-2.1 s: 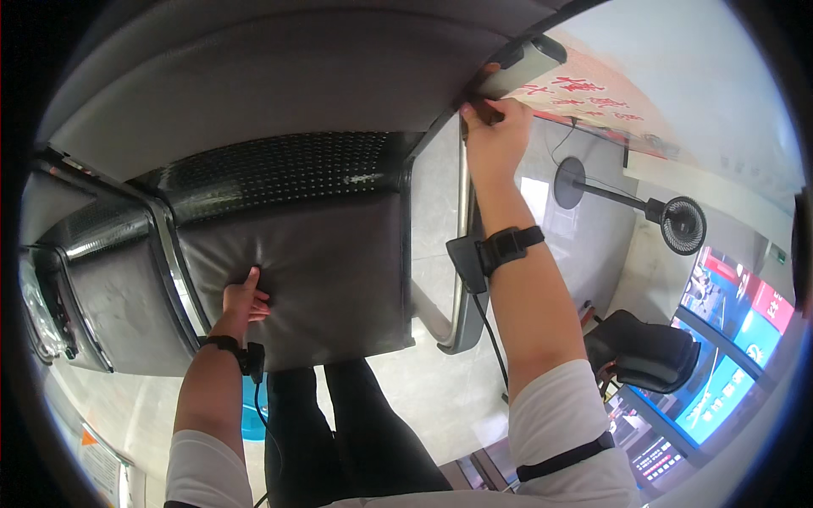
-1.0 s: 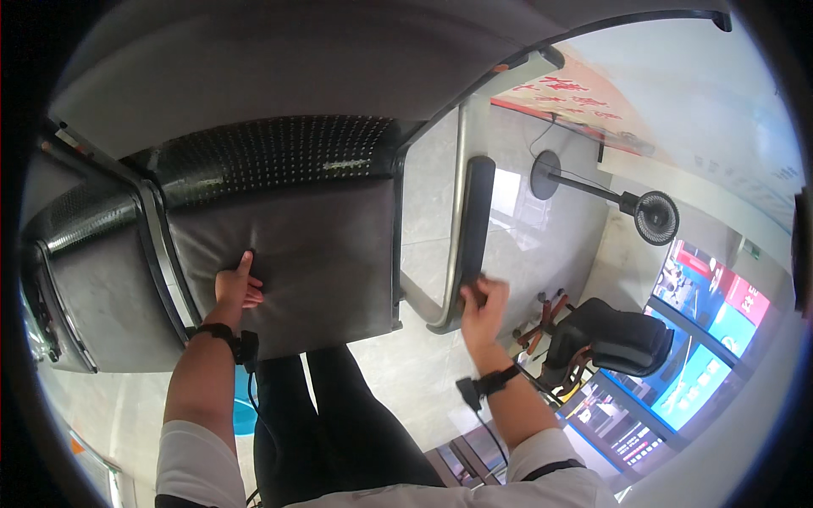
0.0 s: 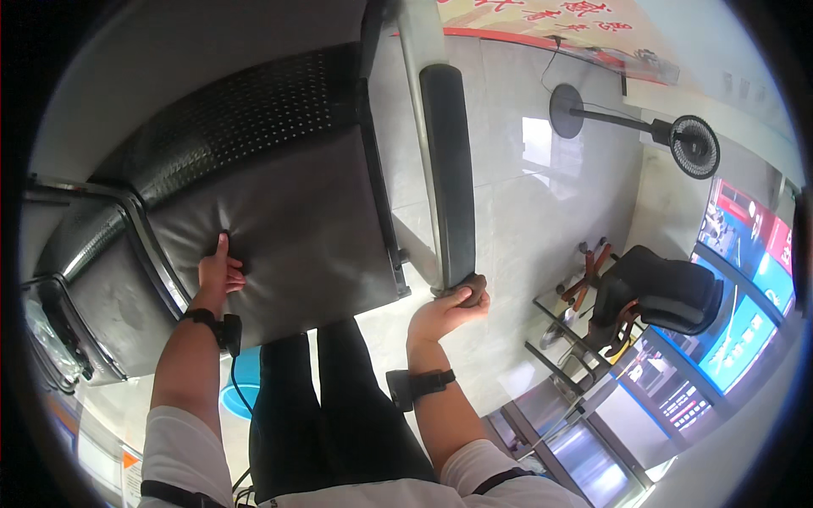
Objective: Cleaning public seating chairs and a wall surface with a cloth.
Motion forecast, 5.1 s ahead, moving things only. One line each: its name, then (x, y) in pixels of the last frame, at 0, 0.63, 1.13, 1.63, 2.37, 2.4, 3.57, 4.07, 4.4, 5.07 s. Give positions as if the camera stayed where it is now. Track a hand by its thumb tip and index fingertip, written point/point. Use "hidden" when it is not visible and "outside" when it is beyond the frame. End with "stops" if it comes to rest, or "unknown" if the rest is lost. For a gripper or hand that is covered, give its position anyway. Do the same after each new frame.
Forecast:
brown cleaning cloth: (470, 291) (468, 276) (448, 241) (412, 326) hidden outside hidden hidden hidden hidden
left hand: (224, 232)/(238, 267) (220, 233)/(232, 267) (224, 232)/(238, 267) (247, 244)/(258, 266) (256, 263)/(244, 262) (257, 262)/(245, 262) (237, 306)/(232, 302) (252, 312)/(254, 311) (268, 319)/(274, 315) (255, 320)/(266, 313)
right hand: (463, 289)/(478, 287) (460, 272)/(480, 267) (438, 246)/(466, 221) (409, 324)/(420, 308) unknown

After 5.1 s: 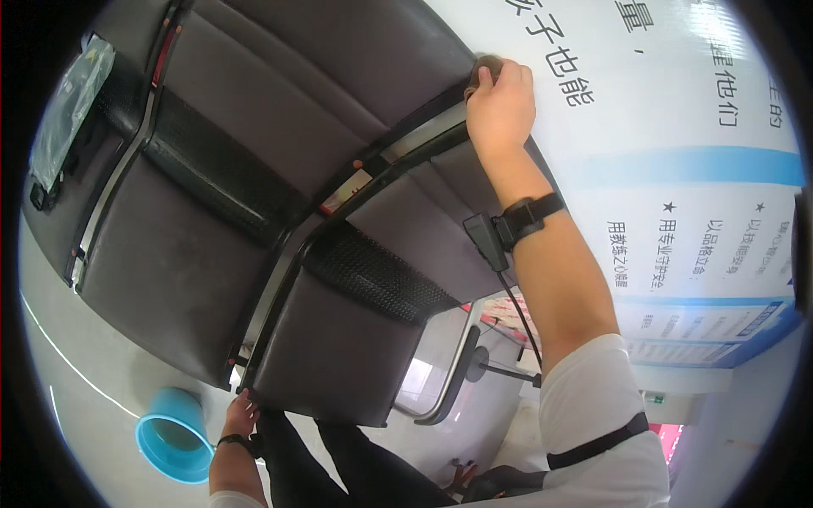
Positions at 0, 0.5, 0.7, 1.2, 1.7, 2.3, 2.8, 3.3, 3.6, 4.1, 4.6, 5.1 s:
brown cleaning cloth: (484, 70) (380, 333) (351, 369) (410, 365) (442, 375) (433, 317) (496, 101) (526, 215) (498, 122) (555, 277) (442, 137) (512, 254)
left hand: (242, 390)/(247, 392) (242, 385)/(247, 380) (323, 361)/(322, 341) (410, 355)/(403, 346) (433, 374)/(431, 369) (432, 307)/(425, 302) (511, 111)/(485, 95) (525, 241)/(526, 234) (503, 140)/(490, 132) (550, 287)/(552, 288) (459, 145)/(434, 128) (523, 258)/(519, 252)
right hand: (484, 74)/(495, 70) (376, 333)/(373, 317) (358, 355)/(349, 347) (409, 371)/(412, 354) (458, 359)/(452, 357) (460, 369)/(477, 366) (452, 369)/(455, 367) (454, 369)/(455, 368) (453, 371)/(453, 370) stops

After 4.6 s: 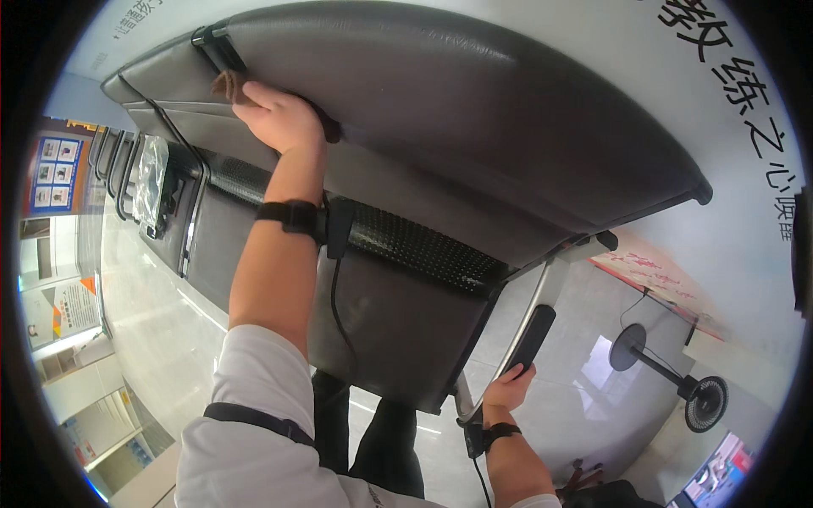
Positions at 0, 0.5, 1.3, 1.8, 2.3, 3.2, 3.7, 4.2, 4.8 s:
brown cleaning cloth: (241, 89) (502, 169) (424, 278) (289, 52) (251, 65) (311, 133) (356, 138) (507, 199) (619, 282)
left hand: (260, 78)/(253, 80) (538, 172)/(518, 160) (405, 264)/(405, 261) (275, 52)/(271, 53) (253, 50)/(244, 42) (290, 106)/(291, 111) (351, 123)/(351, 130) (522, 191)/(508, 195) (625, 274)/(624, 261)

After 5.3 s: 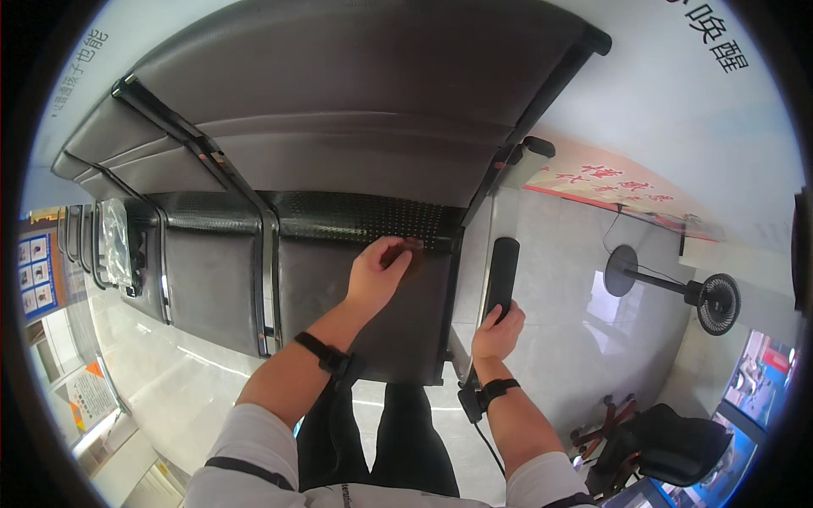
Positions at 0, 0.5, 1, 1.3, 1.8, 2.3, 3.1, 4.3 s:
brown cleaning cloth: (404, 258) (441, 275) (433, 270) (483, 205) (456, 196) (430, 187) (234, 181) (338, 131)
left hand: (408, 254)/(404, 244) (424, 267)/(428, 258) (423, 222)/(421, 221) (388, 214)/(389, 214) (303, 297)/(301, 299) (262, 314)/(262, 314) (264, 340)/(243, 309) (246, 340)/(232, 312)
right hand: (497, 307)/(513, 299) (430, 278)/(442, 256) (433, 236)/(439, 230) (513, 158)/(516, 163) (488, 153)/(491, 157) (465, 142)/(469, 147) (242, 129)/(247, 129) (329, 124)/(335, 125)

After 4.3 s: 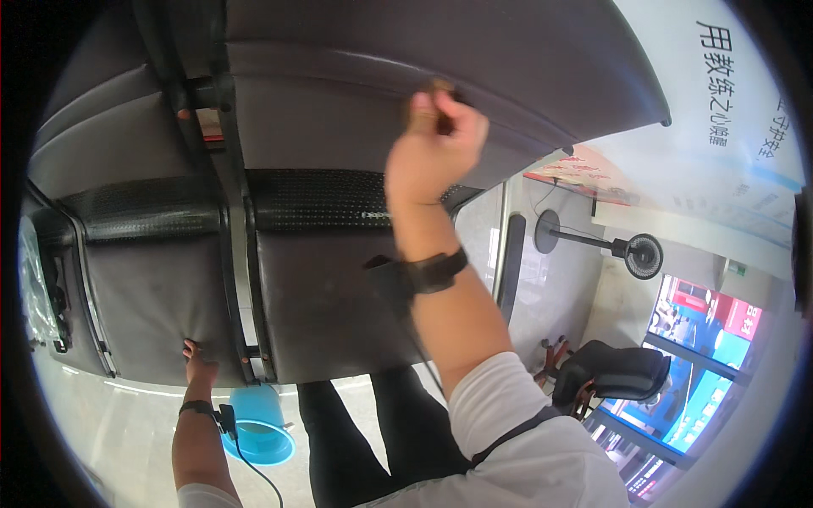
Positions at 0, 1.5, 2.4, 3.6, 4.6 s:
brown cleaning cloth: (438, 108) (540, 186) (229, 115) (334, 243) (323, 139)
left hand: (210, 367)/(184, 336) (268, 312)/(251, 293) (182, 333)/(171, 353) unknown
right hand: (423, 96)/(438, 100) (525, 186)/(556, 174) (246, 160)/(222, 134) (350, 227)/(360, 210) (308, 150)/(334, 116)

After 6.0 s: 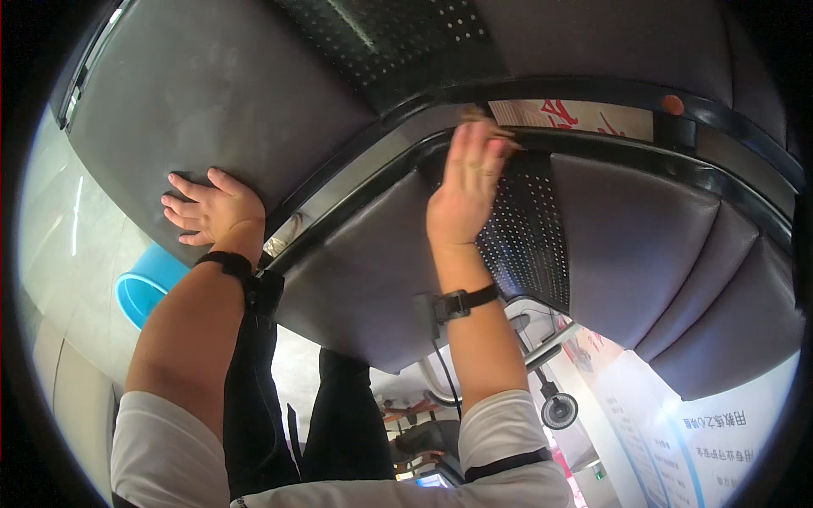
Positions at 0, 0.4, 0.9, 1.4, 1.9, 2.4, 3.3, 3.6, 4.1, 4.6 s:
brown cleaning cloth: (485, 131) (478, 197) (502, 171) (530, 311) (519, 256) (450, 258) (524, 320) (515, 369) (562, 348) (592, 330)
right hand: (454, 169)/(461, 128) (493, 224)/(483, 197) (505, 184)/(523, 152) (538, 314)/(553, 313) (532, 263)/(557, 262) (459, 268)/(482, 247) (529, 323)/(538, 315) (524, 371)/(524, 357) (570, 350)/(568, 346) (600, 328)/(607, 326)

